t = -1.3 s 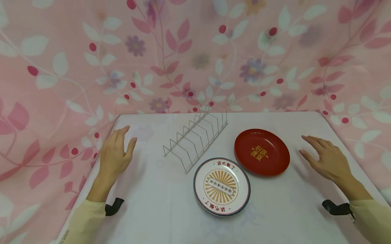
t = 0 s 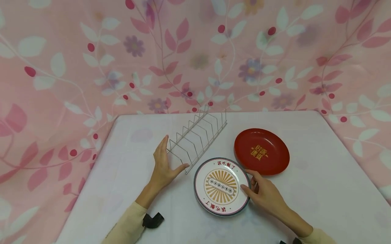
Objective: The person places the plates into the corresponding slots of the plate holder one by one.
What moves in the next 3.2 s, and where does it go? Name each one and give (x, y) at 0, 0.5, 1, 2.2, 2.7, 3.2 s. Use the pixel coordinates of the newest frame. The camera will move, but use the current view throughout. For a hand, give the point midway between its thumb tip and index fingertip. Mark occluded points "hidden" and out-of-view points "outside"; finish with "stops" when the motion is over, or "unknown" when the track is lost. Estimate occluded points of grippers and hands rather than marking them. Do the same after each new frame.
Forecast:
white plate with orange sunburst: (222, 186) (223, 186) (231, 182) (239, 162) (235, 148) (220, 124)
right hand: (242, 182) (243, 179) (250, 168) (262, 152) (254, 136) (237, 110)

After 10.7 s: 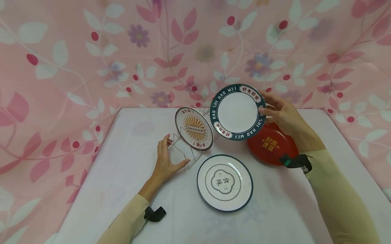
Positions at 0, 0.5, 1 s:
plate with wide teal lettered rim: (238, 113) (232, 106) (224, 105)
right hand: (257, 98) (250, 92) (240, 91)

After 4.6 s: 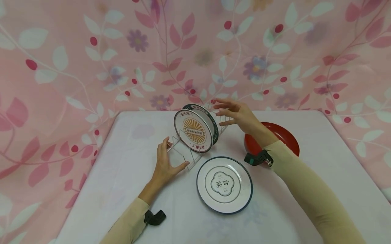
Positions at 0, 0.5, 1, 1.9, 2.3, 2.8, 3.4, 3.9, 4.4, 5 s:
blue-rimmed plate with flower outline: (224, 185) (224, 185) (224, 185) (225, 185) (228, 184) (233, 182) (235, 181) (239, 168) (239, 164) (251, 137)
right hand: (216, 106) (231, 139) (242, 164) (238, 169) (241, 167) (246, 163) (247, 161) (255, 150) (256, 147) (272, 124)

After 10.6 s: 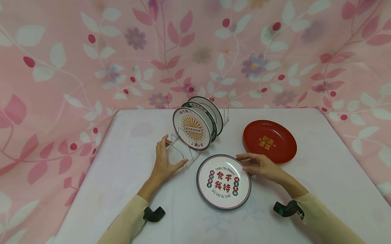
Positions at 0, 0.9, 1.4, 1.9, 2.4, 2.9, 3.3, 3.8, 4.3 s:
pink-rimmed plate with red characters: (224, 182) (223, 182) (225, 180) (232, 174) (233, 172) (239, 156) (244, 148) (250, 114) (238, 96)
right hand: (239, 164) (239, 167) (240, 167) (246, 157) (250, 157) (259, 145) (265, 136) (274, 103) (257, 84)

